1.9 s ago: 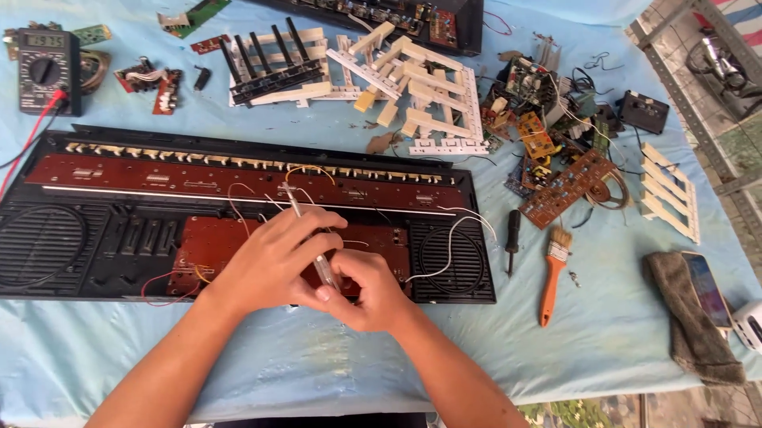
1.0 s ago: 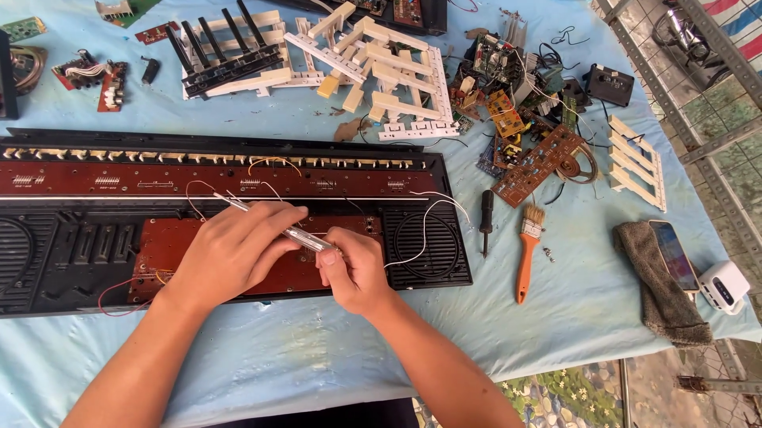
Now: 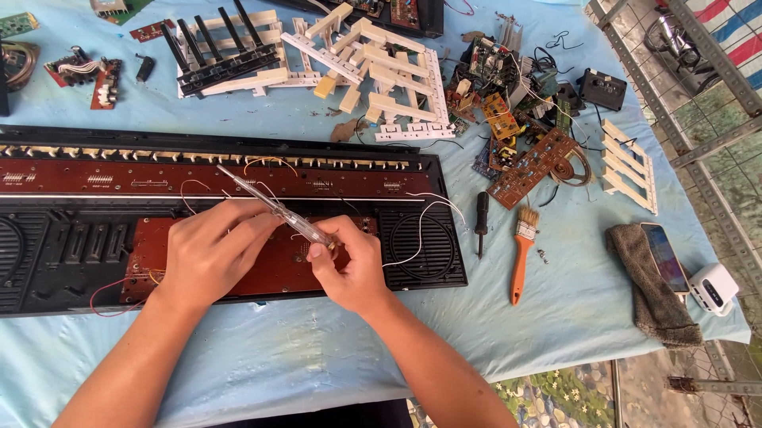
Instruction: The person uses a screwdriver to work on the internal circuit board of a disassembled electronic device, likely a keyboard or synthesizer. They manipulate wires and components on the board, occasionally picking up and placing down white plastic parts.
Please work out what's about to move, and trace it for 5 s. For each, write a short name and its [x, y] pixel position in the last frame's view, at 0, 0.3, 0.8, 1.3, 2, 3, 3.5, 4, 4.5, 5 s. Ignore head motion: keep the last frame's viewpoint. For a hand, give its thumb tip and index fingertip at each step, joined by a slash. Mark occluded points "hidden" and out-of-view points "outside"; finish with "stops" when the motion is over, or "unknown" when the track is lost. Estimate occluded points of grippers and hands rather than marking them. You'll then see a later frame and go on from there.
clear-handled tester screwdriver: [283, 213] [285, 218] [282, 213] [279, 217] [289, 219] [290, 216] [279, 220] [290, 208] [302, 210] [284, 210]
left hand: [272, 214]/[277, 221] [282, 222]/[282, 219] [287, 232]/[285, 219] [282, 237]/[283, 226] [272, 232]/[285, 230] [280, 236]/[288, 228] [303, 238]/[289, 233] [298, 231]/[285, 218] [298, 233]/[290, 233] [284, 218]/[290, 215]
right hand: [313, 245]/[309, 242] [304, 249]/[303, 244] [293, 249]/[298, 239] [291, 253]/[289, 241] [301, 249]/[287, 245] [294, 247]/[289, 239] [293, 247]/[289, 234] [295, 242]/[297, 229] [296, 243]/[298, 231] [300, 236]/[298, 226]

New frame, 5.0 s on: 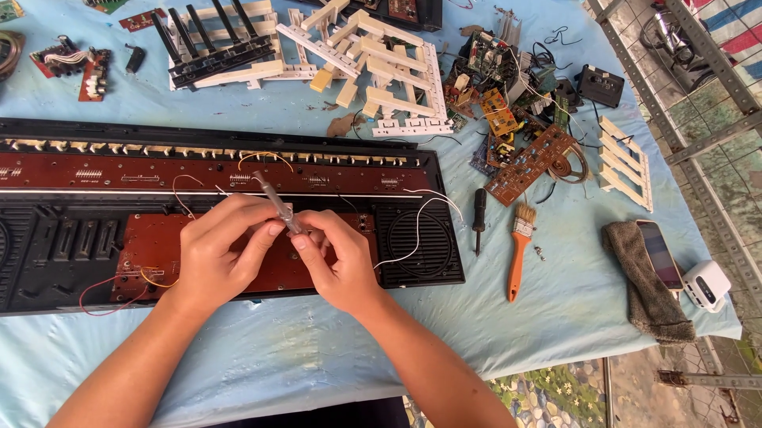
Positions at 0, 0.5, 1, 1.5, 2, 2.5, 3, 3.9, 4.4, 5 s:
clear-handled tester screwdriver: [281, 208] [278, 216] [267, 212] [262, 211] [274, 210] [261, 204] [251, 200] [285, 211] stops
left hand: [280, 217]/[287, 214] [286, 223]/[282, 230] [281, 222]/[274, 230] [271, 222]/[267, 228] [277, 232]/[283, 218] [266, 229]/[279, 226] [265, 225]/[256, 235] [291, 234]/[265, 240] [287, 236]/[265, 241] [290, 237]/[260, 245]
right hand: [297, 235]/[294, 224] [302, 229]/[291, 215] [298, 229]/[291, 214] [299, 240]/[294, 222] [297, 238]/[294, 224] [287, 240]/[279, 228] [287, 246]/[283, 235] unknown

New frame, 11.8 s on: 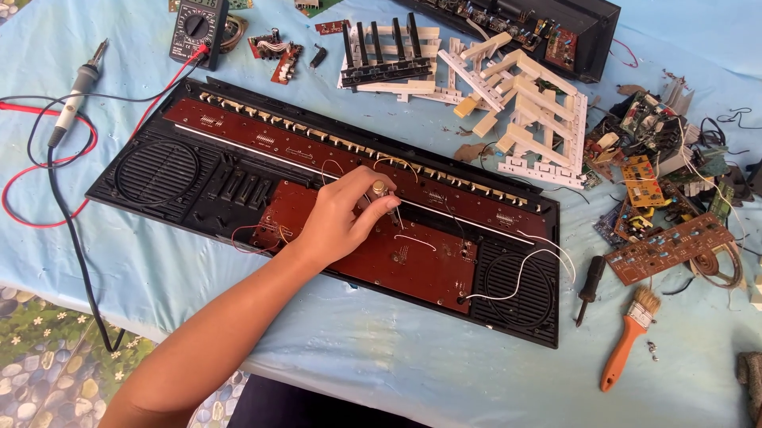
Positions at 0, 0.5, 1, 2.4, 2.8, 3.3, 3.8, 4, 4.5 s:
left hand: [392, 196]/[393, 191] [400, 198]/[403, 185] [400, 208]/[398, 185] [400, 207]/[392, 190] [402, 208]/[397, 190] [400, 205]/[394, 188] [393, 197]/[384, 184] [394, 199]/[386, 181] [394, 208]/[373, 189]

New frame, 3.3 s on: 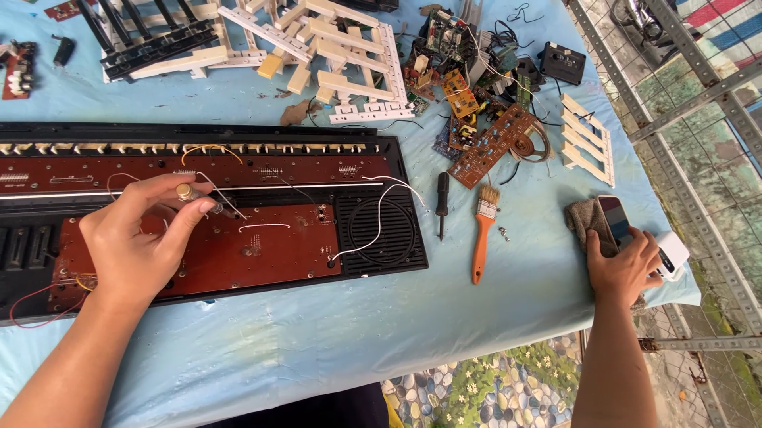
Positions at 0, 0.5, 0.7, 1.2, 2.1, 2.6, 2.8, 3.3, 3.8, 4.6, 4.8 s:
clear-handled tester screwdriver: [202, 200] [189, 196] [188, 198] [182, 204] [188, 205] [187, 204] [188, 204] [186, 202] [186, 211] [317, 170] [267, 187]
left hand: [207, 196]/[188, 181] [193, 191]/[173, 180] [192, 193]/[171, 176] [202, 202]/[164, 190] [208, 205]/[162, 191] [206, 205]/[162, 191] [205, 203]/[163, 190] [207, 203]/[162, 189] [202, 216]/[178, 199] [171, 185]/[182, 183] [184, 191]/[184, 207]
right hand: [592, 234]/[630, 233] [595, 236]/[633, 243] [596, 236]/[633, 245] [597, 235]/[632, 244] [596, 234]/[619, 249] [594, 234]/[622, 245] [594, 234]/[621, 246] [593, 233]/[633, 246] [369, 225]/[382, 196] [320, 172]/[349, 141] [271, 193]/[277, 159]

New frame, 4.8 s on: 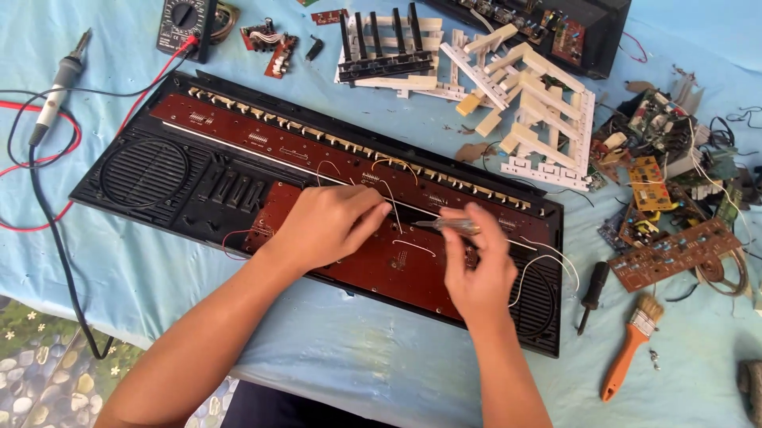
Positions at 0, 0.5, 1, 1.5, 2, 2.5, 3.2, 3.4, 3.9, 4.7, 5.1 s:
clear-handled tester screwdriver: [450, 224] [443, 223] [437, 225] [428, 210] [426, 211] [425, 220] [412, 233] [413, 229] [412, 229] [414, 232] [402, 233]
left hand: [387, 204]/[375, 214] [382, 213]/[375, 222] [382, 213]/[377, 223] [382, 210]/[373, 224] [380, 209]/[371, 224] [376, 210]/[371, 220] [374, 211]/[368, 221] [376, 212]/[365, 223] [375, 211]/[363, 226] [384, 225]/[368, 222] [386, 224]/[374, 220]
right hand: [448, 229]/[474, 204] [446, 226]/[461, 196] [441, 231]/[451, 198] [428, 215]/[450, 176] [427, 213]/[422, 211] [427, 222]/[419, 208] [406, 233]/[412, 225] [409, 231]/[411, 224] [408, 229]/[416, 222] [401, 235]/[412, 225] [395, 237]/[407, 235]

